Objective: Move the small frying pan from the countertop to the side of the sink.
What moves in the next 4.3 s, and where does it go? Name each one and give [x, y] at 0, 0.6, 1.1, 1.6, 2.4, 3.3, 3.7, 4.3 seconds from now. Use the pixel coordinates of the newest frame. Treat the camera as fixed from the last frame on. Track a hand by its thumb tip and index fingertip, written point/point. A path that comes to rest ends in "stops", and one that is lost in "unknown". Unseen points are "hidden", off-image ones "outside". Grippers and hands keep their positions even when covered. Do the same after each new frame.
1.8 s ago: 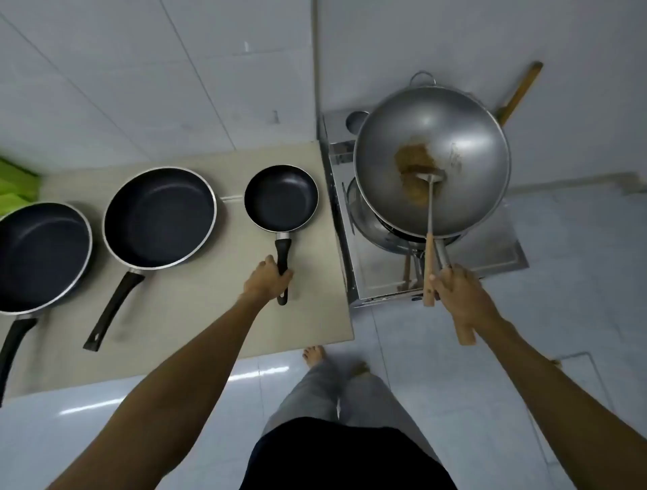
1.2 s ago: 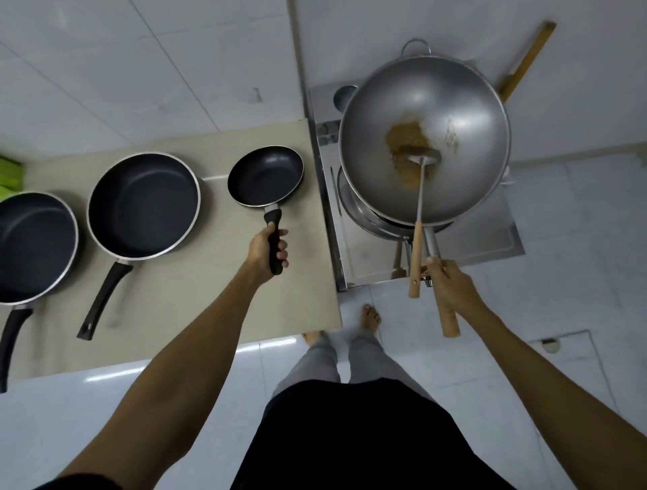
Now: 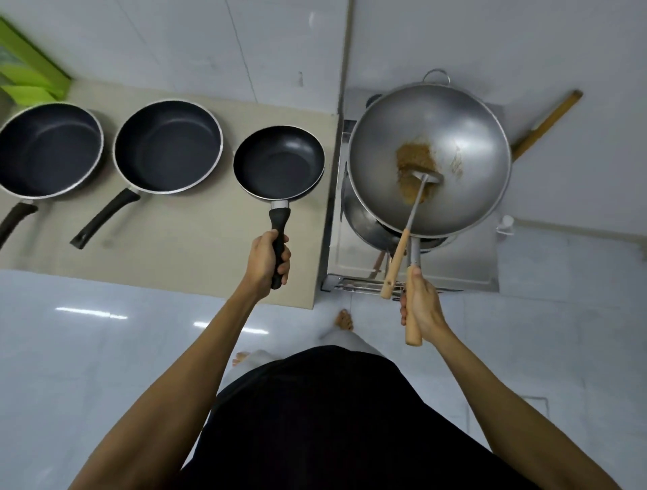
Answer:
small black frying pan: [279, 164] [89, 197] outside outside outside outside outside outside
steel wok with spatula: [429, 161] [257, 159] outside outside outside outside outside outside
left hand: [275, 236]/[286, 244] [53, 315]/[71, 318] outside outside outside outside outside outside
right hand: [415, 268]/[405, 291] [258, 285]/[258, 311] [26, 261]/[51, 286] outside outside outside outside outside

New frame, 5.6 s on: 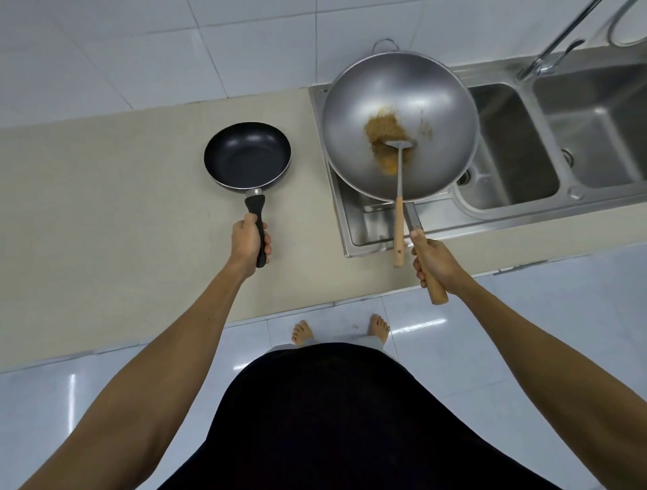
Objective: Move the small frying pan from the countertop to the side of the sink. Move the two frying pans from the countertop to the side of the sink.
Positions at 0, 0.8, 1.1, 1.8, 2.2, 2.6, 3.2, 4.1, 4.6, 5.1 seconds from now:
left hand: [255, 222]/[265, 231] [261, 229]/[266, 235] [264, 234]/[265, 237] [321, 208]/[301, 186] [481, 215]/[459, 182] [634, 270]/[603, 234] outside outside outside outside
right hand: [414, 229]/[411, 254] [410, 239]/[416, 254] [407, 246]/[418, 254] [439, 246]/[457, 243] [574, 266]/[584, 263] outside outside outside outside outside

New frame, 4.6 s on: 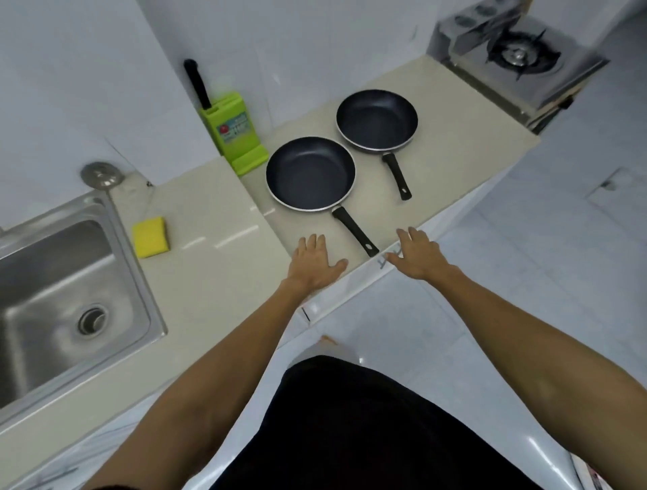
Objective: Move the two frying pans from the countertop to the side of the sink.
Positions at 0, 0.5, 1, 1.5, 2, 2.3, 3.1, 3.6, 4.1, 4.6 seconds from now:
large black frying pan: [310, 174] [310, 174] [310, 174] [313, 165] [319, 152] [321, 157] [242, 206] [73, 409] outside outside
large black frying pan: [377, 120] [377, 120] [377, 120] [378, 116] [387, 110] [392, 108] [359, 125] [221, 217] [0, 350] outside
left hand: [344, 260]/[319, 236] [362, 231]/[333, 222] [354, 218]/[349, 235] [348, 209]/[364, 217] [355, 179]/[368, 185] [354, 182]/[368, 190] [309, 279]/[330, 286] outside/[226, 481] outside outside
right hand: [386, 253]/[400, 231] [399, 206]/[402, 191] [398, 165]/[400, 179] [396, 161]/[398, 172] [413, 141]/[414, 149] [418, 137]/[422, 144] [406, 181]/[411, 194] [306, 286]/[317, 301] [97, 401]/[115, 412] outside

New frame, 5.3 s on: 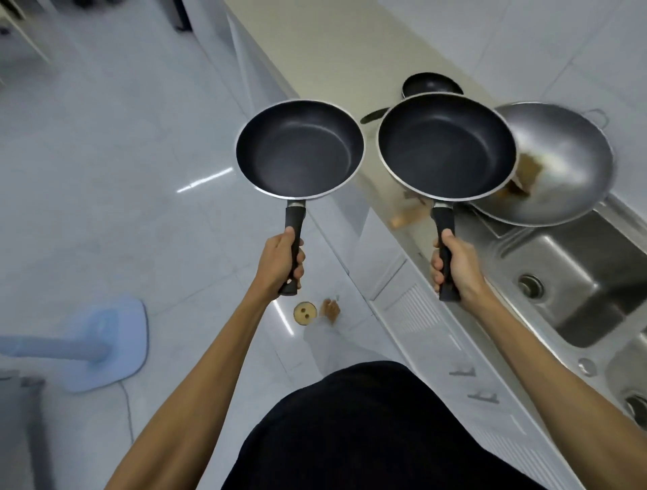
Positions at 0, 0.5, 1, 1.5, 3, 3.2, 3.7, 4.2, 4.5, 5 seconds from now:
large black frying pan: [300, 150] [260, 26] outside outside outside outside outside outside stops
large black frying pan: [447, 147] [377, 51] [343, 26] [348, 22] [372, 12] [373, 16] stops
left hand: [291, 228]/[302, 248] [255, 93]/[265, 111] [225, 27]/[228, 42] [246, 3]/[245, 14] outside outside outside [296, 6]/[290, 17] [299, 12]/[292, 22] [295, 16]/[291, 24]
right hand: [443, 232]/[435, 248] [374, 100]/[368, 121] [319, 59]/[310, 78] [320, 48]/[308, 62] [336, 40]/[324, 52] [333, 47]/[326, 59] [332, 54]/[327, 67] [331, 54]/[329, 70] [327, 55]/[328, 68] [317, 60]/[323, 72]

